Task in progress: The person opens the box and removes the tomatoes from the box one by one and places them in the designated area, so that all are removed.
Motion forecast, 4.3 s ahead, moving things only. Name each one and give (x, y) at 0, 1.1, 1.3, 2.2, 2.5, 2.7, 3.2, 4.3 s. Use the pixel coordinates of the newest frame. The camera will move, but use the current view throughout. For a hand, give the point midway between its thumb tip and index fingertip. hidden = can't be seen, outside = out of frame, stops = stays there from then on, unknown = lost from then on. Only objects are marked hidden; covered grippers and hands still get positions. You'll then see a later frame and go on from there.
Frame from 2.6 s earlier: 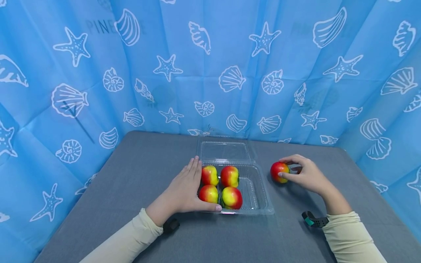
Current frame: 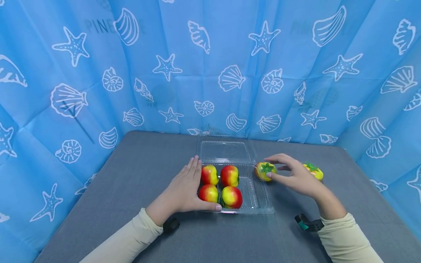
red and yellow tomato: (232, 197) (232, 197) (232, 197) (232, 197) (232, 197) (232, 196) (234, 195) (246, 183)
right hand: (270, 167) (240, 191) (238, 193) (237, 197) (237, 197) (238, 197) (240, 194) (254, 180)

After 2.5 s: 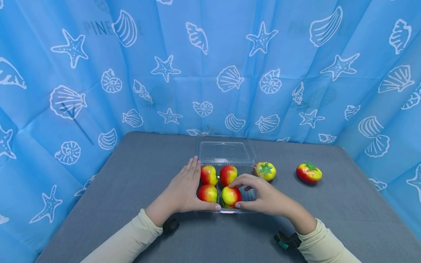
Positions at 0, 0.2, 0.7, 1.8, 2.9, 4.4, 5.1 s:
red and yellow tomato: (231, 197) (232, 196) (233, 195) (245, 183) (264, 164) (281, 155) (282, 156)
right hand: (236, 197) (237, 197) (239, 194) (253, 180) (274, 161) (291, 152) (290, 151)

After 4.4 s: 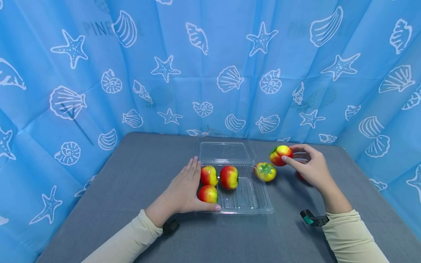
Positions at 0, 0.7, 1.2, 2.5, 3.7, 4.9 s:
red and yellow tomato: (282, 156) (283, 156) (283, 157) (284, 160) (283, 162) (282, 167)
right hand: (291, 152) (291, 151) (291, 152) (292, 155) (290, 159) (288, 166)

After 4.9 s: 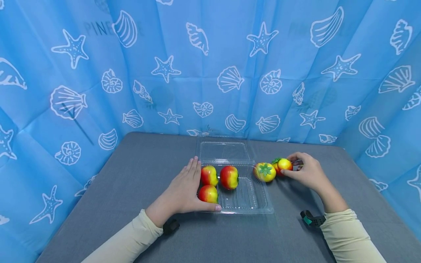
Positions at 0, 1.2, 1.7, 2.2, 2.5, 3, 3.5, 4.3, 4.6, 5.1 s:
red and yellow tomato: (229, 178) (229, 178) (229, 178) (229, 178) (229, 178) (229, 178) (229, 178) (231, 178) (234, 179) (235, 187)
right hand: (288, 166) (290, 167) (289, 164) (283, 162) (277, 162) (263, 169) (251, 176) (238, 183) (238, 182) (239, 186)

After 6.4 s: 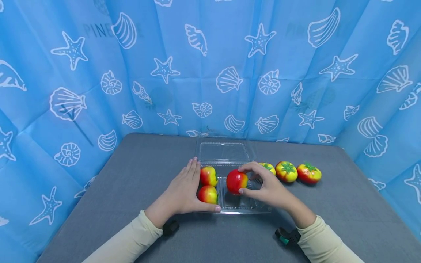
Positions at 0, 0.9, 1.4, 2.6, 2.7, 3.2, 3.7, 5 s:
red and yellow tomato: (237, 182) (255, 170) (258, 172) (271, 189) (271, 190) (270, 192) (270, 196) (269, 189)
clear plastic clamshell box: (231, 179) (224, 176) (219, 175) stops
left hand: (214, 184) (207, 181) (202, 179) unknown
right hand: (243, 181) (263, 168) (264, 169) (275, 183) (274, 184) (274, 185) stops

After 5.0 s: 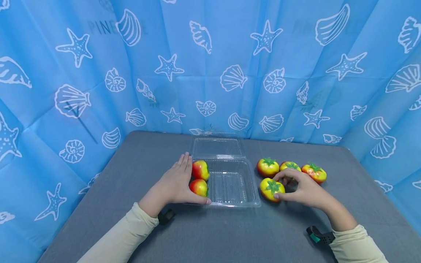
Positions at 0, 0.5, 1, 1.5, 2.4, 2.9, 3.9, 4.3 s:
right hand: (279, 189) (279, 186) (280, 186) (280, 186) (279, 181) stops

